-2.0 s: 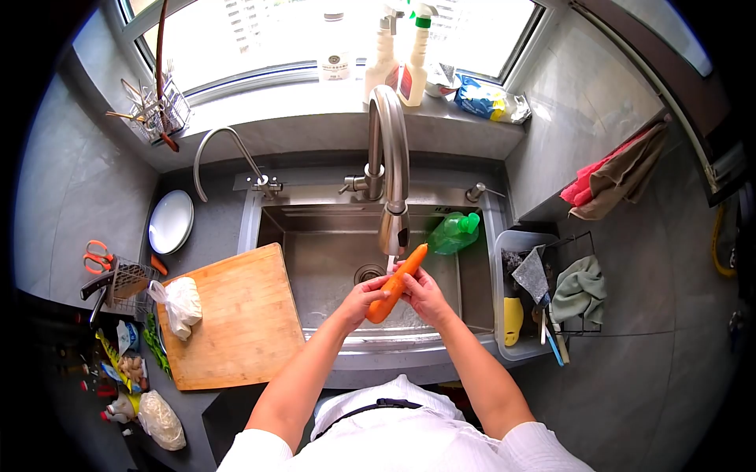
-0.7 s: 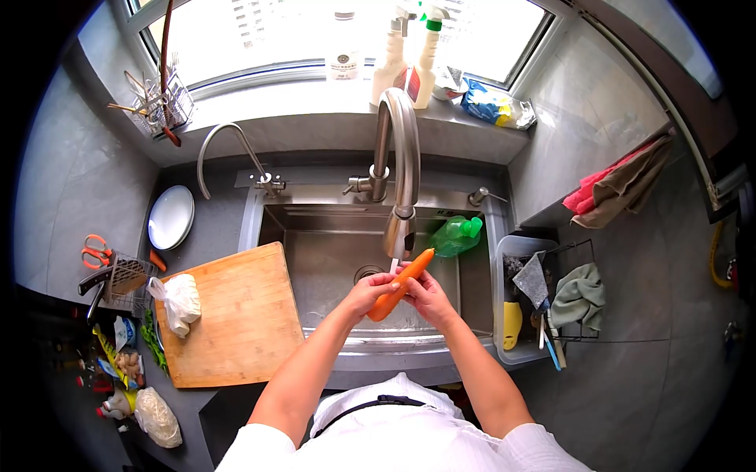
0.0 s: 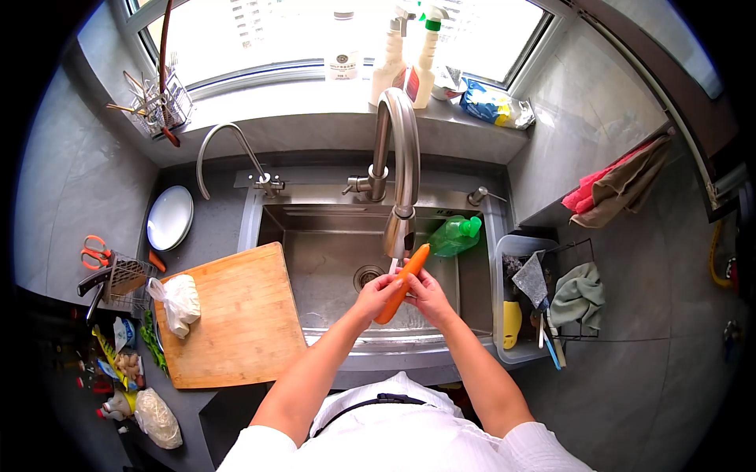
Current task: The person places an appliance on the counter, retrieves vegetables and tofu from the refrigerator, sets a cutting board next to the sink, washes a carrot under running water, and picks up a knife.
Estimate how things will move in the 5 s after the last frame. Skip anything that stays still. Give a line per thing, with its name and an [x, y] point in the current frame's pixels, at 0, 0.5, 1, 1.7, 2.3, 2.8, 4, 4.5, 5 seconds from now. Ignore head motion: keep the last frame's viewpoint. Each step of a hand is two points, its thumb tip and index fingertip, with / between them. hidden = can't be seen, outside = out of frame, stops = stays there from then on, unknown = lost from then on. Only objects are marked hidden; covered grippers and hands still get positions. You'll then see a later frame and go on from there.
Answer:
left hand: [401, 283]/[404, 276] [395, 284]/[400, 276] [395, 282]/[399, 273] [395, 284]/[398, 276] [397, 285]/[399, 282] [407, 274]/[397, 269] [382, 253]/[377, 243] [376, 259]/[387, 251] [365, 251]/[378, 254]
right hand: [411, 275]/[406, 261] [407, 274]/[401, 264] [411, 273]/[407, 260] [409, 273]/[405, 262] [406, 278]/[400, 266] [395, 317]/[407, 289] [399, 322]/[407, 292] [396, 319]/[393, 301] [396, 315]/[402, 289]

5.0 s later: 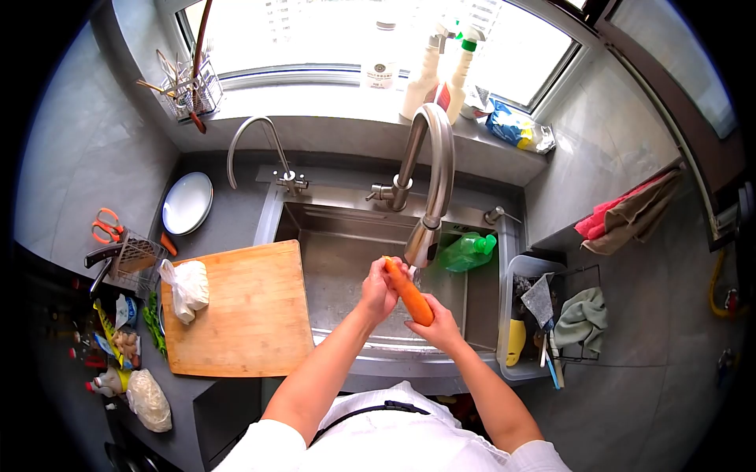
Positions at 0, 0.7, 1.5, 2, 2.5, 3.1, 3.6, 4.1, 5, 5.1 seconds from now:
large orange carrot: [409, 293] [404, 286] [405, 281] [401, 283] [396, 284] [411, 283] [406, 291] [408, 301] stops
left hand: [385, 257]/[397, 261] [391, 265]/[396, 249] [396, 262]/[398, 247] [408, 262]/[406, 262] [400, 263]/[401, 270] [384, 259]/[392, 267] [406, 297]/[402, 305] [401, 299]/[410, 315] [417, 322]/[411, 318] [412, 322]/[407, 318]
right hand: [408, 322]/[416, 297] [403, 317]/[411, 299] [408, 313]/[422, 290] [398, 320]/[399, 311] [406, 313]/[417, 299] [438, 266]/[439, 274] [421, 262]/[407, 268] [421, 261]/[415, 270] [429, 259]/[416, 261] [427, 261]/[417, 270]

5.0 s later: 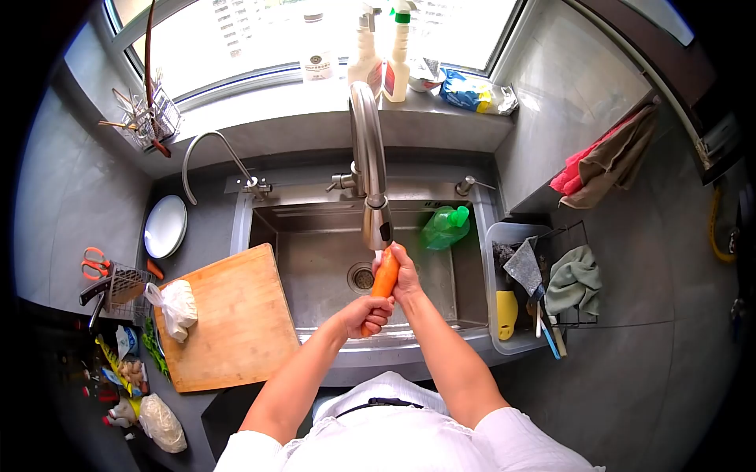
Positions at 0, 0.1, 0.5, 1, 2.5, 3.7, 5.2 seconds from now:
right hand: [396, 240]/[384, 244] [395, 243]/[388, 253] [398, 262]/[403, 244] [397, 258]/[394, 250] [401, 275]/[396, 253] [385, 285]/[388, 259] [393, 270]/[387, 264]

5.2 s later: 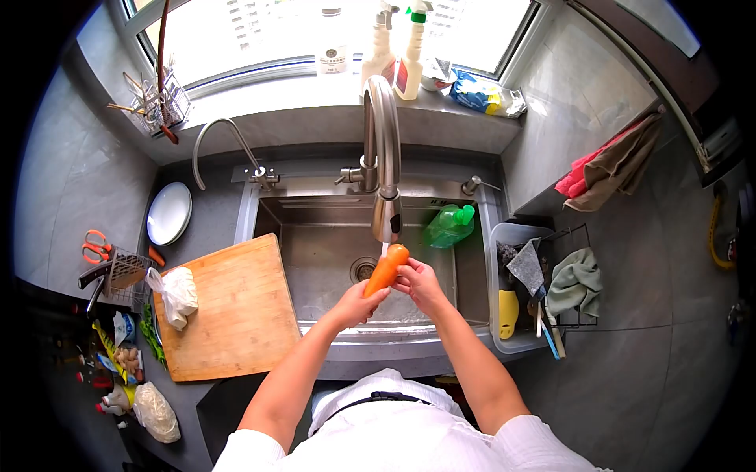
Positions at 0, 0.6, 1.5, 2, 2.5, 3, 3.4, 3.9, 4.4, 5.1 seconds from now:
large orange carrot: [383, 275] [385, 265] [392, 276] [364, 261] [362, 264] [296, 242] [275, 225] [316, 255] [392, 286] [382, 283]
left hand: [389, 291]/[382, 293] [393, 264]/[387, 268] [374, 237]/[386, 243] [359, 241]/[351, 238] [373, 264]/[365, 253] [309, 237]/[298, 229] [290, 220]/[279, 213] [321, 247]/[312, 239] [379, 257]/[381, 258] [326, 246]/[315, 246]
right hand: [399, 264]/[392, 258] [387, 291]/[399, 260] [400, 301]/[403, 299] [368, 280]/[373, 282] [380, 270]/[371, 274] [333, 234]/[329, 238] [349, 181]/[334, 180] [347, 273]/[351, 269] [386, 311]/[399, 303] [391, 311]/[395, 309]

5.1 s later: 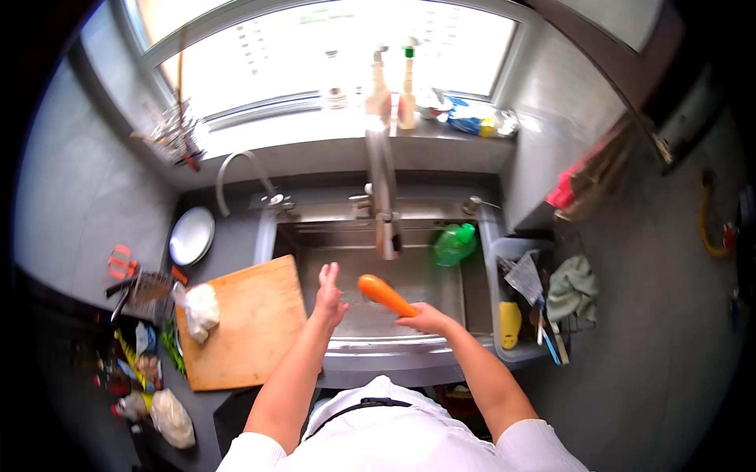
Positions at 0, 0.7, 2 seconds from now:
large orange carrot: [389, 297] [234, 313] [152, 352]
left hand: [337, 265]/[327, 266] [251, 319]/[234, 300] [119, 333]/[111, 322]
right hand: [397, 324]/[402, 322] [267, 330]/[270, 316] [124, 272]/[123, 290]

